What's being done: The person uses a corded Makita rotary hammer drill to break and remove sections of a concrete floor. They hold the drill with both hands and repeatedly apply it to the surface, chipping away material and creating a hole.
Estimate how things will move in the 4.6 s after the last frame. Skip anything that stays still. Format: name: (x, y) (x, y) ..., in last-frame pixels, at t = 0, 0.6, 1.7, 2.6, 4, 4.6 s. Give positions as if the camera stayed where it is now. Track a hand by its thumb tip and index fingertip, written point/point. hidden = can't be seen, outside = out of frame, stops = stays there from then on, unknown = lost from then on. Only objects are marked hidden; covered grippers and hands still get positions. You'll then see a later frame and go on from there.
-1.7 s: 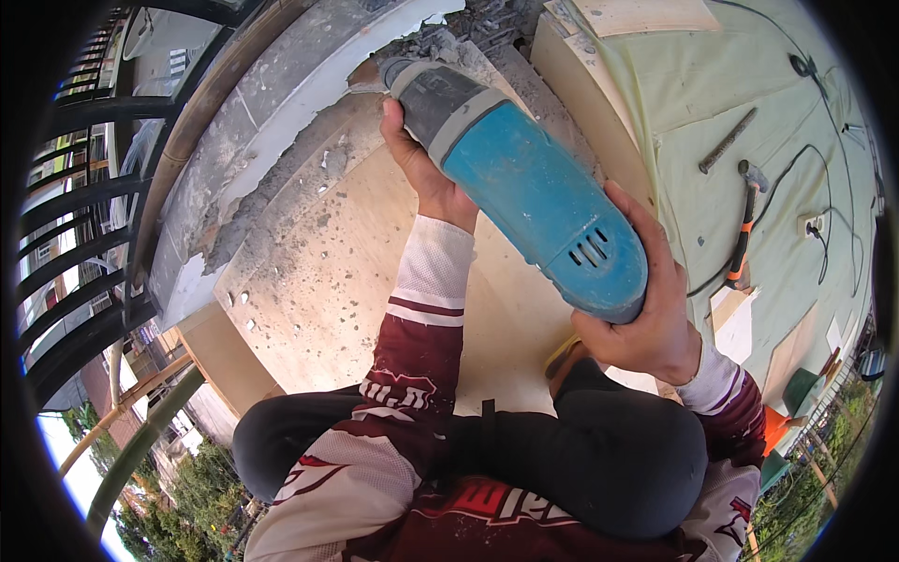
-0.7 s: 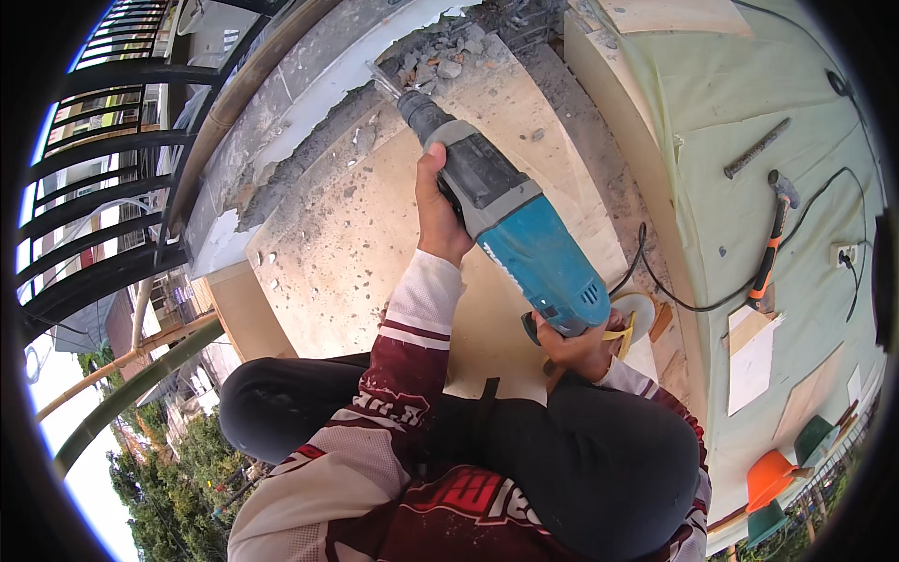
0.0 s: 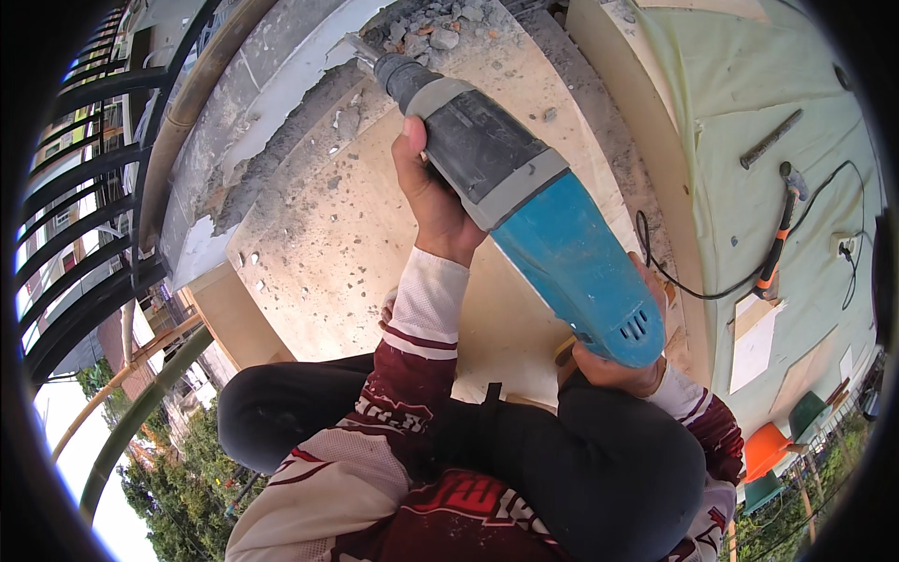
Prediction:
teal and gray Makita rotary hammer drill: (527, 208) (515, 212) (493, 201) (566, 186) (467, 312) (421, 285)
left hand: (395, 124)/(466, 105) (374, 137)/(472, 105) (342, 123)/(446, 76) (448, 95)/(502, 91) (403, 201)/(429, 205) (373, 207)/(399, 198)
right hand: (569, 341)/(624, 260) (581, 363)/(611, 288) (573, 356)/(624, 237) (635, 314)/(637, 260) (497, 411)/(513, 364) (437, 366)/(450, 343)

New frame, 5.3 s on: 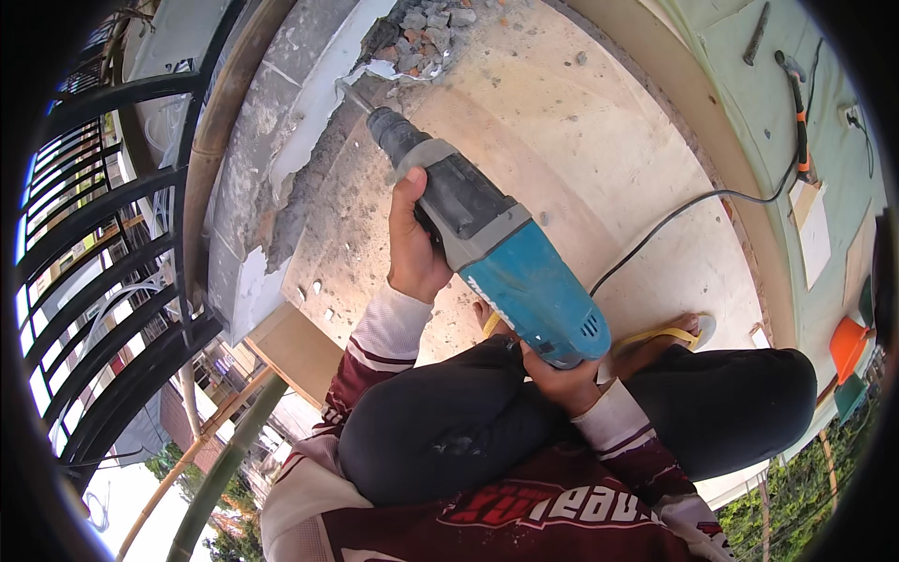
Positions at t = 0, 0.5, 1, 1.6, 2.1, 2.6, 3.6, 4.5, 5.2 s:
teal and gray Makita rotary hammer drill: (492, 242) (473, 224) (519, 257) (486, 250) (451, 267) (430, 245) (502, 242) (427, 243) (503, 216)
left hand: (409, 169)/(447, 160) (377, 141)/(421, 134) (438, 186)/(464, 174) (393, 177)/(426, 164) (338, 191)/(400, 169) (328, 168)/(379, 148) (409, 183)/(432, 169) (327, 182)/(368, 163) (410, 166)/(435, 157)
right hand: (519, 353)/(542, 315) (504, 335)/(545, 267) (553, 347)/(569, 306) (529, 344)/(547, 306) (498, 380)/(533, 317) (463, 363)/(507, 271) (547, 316)/(561, 271) (473, 318)/(495, 256) (552, 290)/(562, 250)

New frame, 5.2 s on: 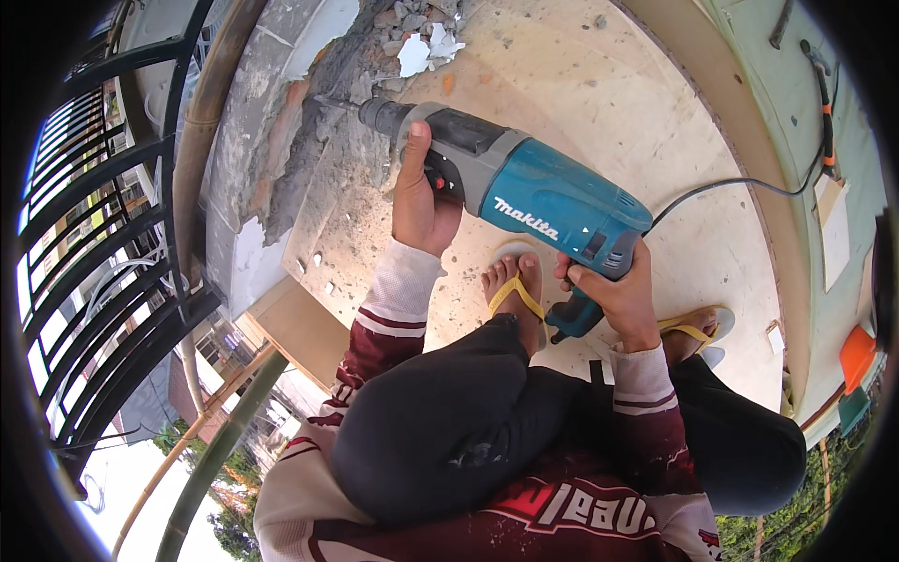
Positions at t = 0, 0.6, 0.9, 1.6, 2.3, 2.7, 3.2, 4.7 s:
teal and gray Makita rotary hammer drill: (513, 183) (484, 186) (479, 192) (490, 179) (418, 194) (511, 173) (515, 166) (408, 158)
left hand: (410, 125)/(438, 119) (412, 118)/(426, 117) (396, 118)/(417, 117) (383, 111)/(415, 106) (328, 108)/(381, 99) (415, 92)/(443, 88) (403, 69)/(438, 68) (295, 76)/(387, 51)
right hand: (565, 267)/(578, 223) (526, 255)/(534, 236) (510, 264)/(528, 232) (526, 265)/(554, 211) (444, 289)/(496, 211) (548, 263)/(569, 220) (547, 255)/(570, 216) (431, 278)/(509, 151)

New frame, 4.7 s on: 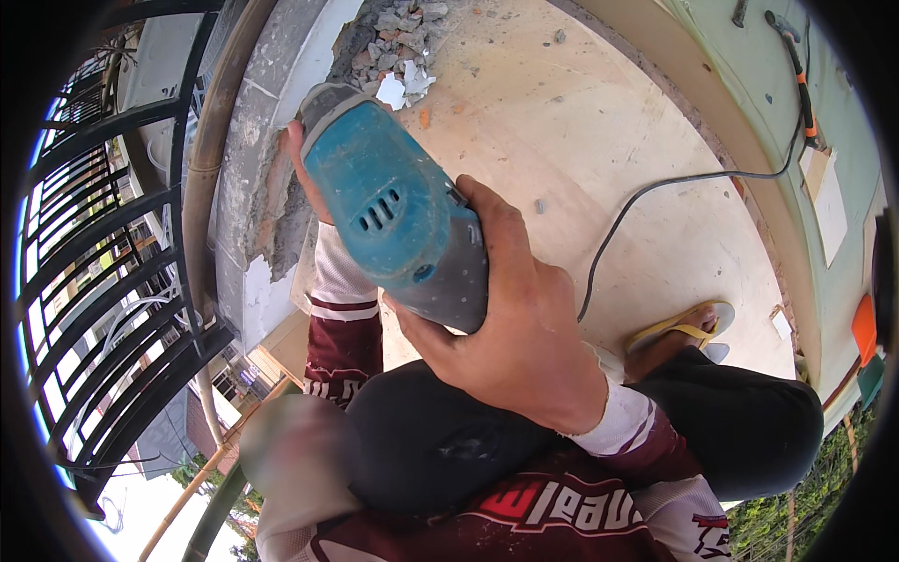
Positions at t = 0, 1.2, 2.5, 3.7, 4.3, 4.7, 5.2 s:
teal and gray Makita rotary hammer drill: (382, 197) (532, 157) (478, 109) (518, 142) (502, 138) (566, 175) (542, 92)
left hand: (281, 129)/(359, 97) (449, 77)/(460, 81) (354, 51)/(407, 45) (433, 73)/(445, 77) (407, 64)/(431, 67) (508, 103)/(510, 105) (414, 7)/(457, 9)
right hand: (406, 301)/(459, 184) (582, 211)/(575, 208) (495, 175)/(549, 120) (570, 195)/(568, 193) (552, 188)/(554, 186) (625, 225)/(602, 222) (583, 167)/(606, 142)

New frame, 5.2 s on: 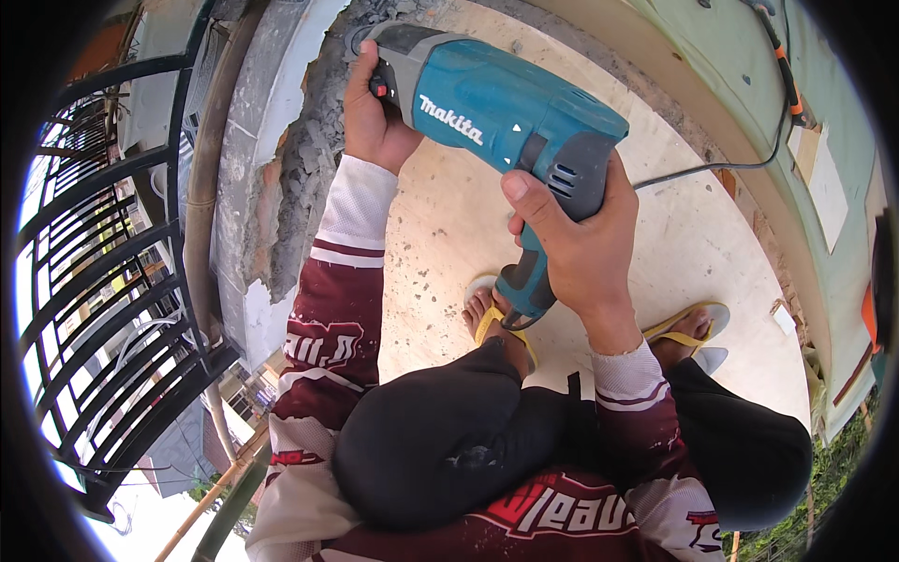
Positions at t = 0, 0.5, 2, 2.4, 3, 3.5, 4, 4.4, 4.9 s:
teal and gray Makita rotary hammer drill: (480, 110) (391, 160) (503, 178) (461, 182) (430, 103) (446, 136) (485, 146) (466, 119) (515, 151)
left hand: (360, 43)/(404, 38) (301, 85)/(369, 64) (428, 112)/(447, 115) (406, 110)/(415, 118) (317, 74)/(361, 52) (355, 84)/(390, 73) (417, 74)/(428, 76) (358, 58)/(399, 47) (419, 65)/(449, 66)
right hand: (510, 181)/(545, 151) (387, 264)/(463, 164) (553, 241)/(550, 228) (503, 235)/(503, 232) (414, 161)/(467, 123) (452, 199)/(499, 158) (536, 206)/(537, 205) (478, 172)/(521, 148) (544, 216)/(562, 194)

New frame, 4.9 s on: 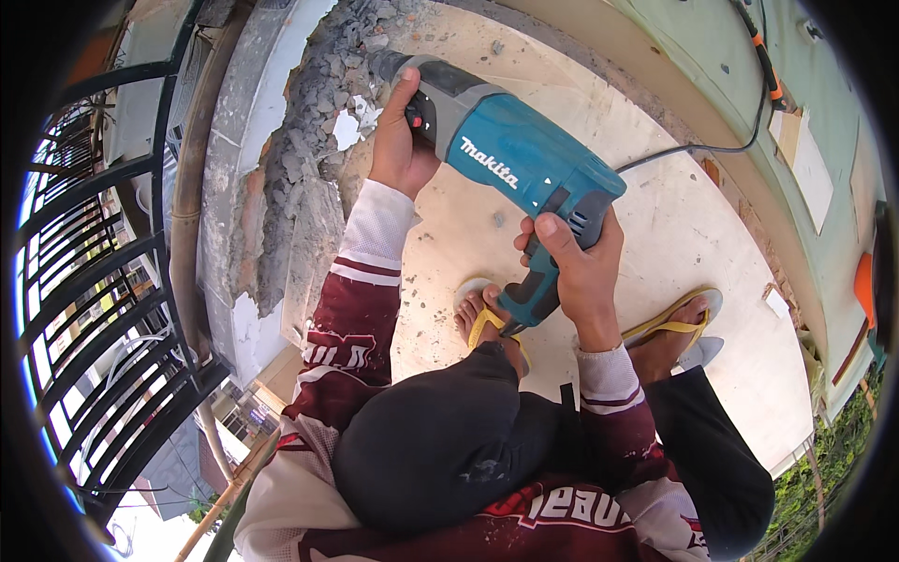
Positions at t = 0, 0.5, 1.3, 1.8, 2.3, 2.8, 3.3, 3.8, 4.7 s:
teal and gray Makita rotary hammer drill: (499, 148) (454, 160) (359, 171) (399, 51) (490, 138) (459, 161) (377, 173) (414, 84) (579, 121)
left hand: (400, 68)/(429, 68) (391, 73)/(406, 75) (284, 87)/(358, 70) (295, 45)/(352, 15) (402, 65)/(431, 65) (388, 75)/(408, 80) (298, 92)/(364, 84) (305, 48)/(359, 29) (453, 25)/(488, 27)
right hand: (531, 208)/(547, 188) (493, 224)/(501, 209) (358, 280)/(432, 183) (371, 125)/(448, 41) (522, 202)/(538, 189) (487, 227)/(490, 214) (363, 284)/(443, 205) (381, 177)/(454, 106) (637, 211)/(628, 192)

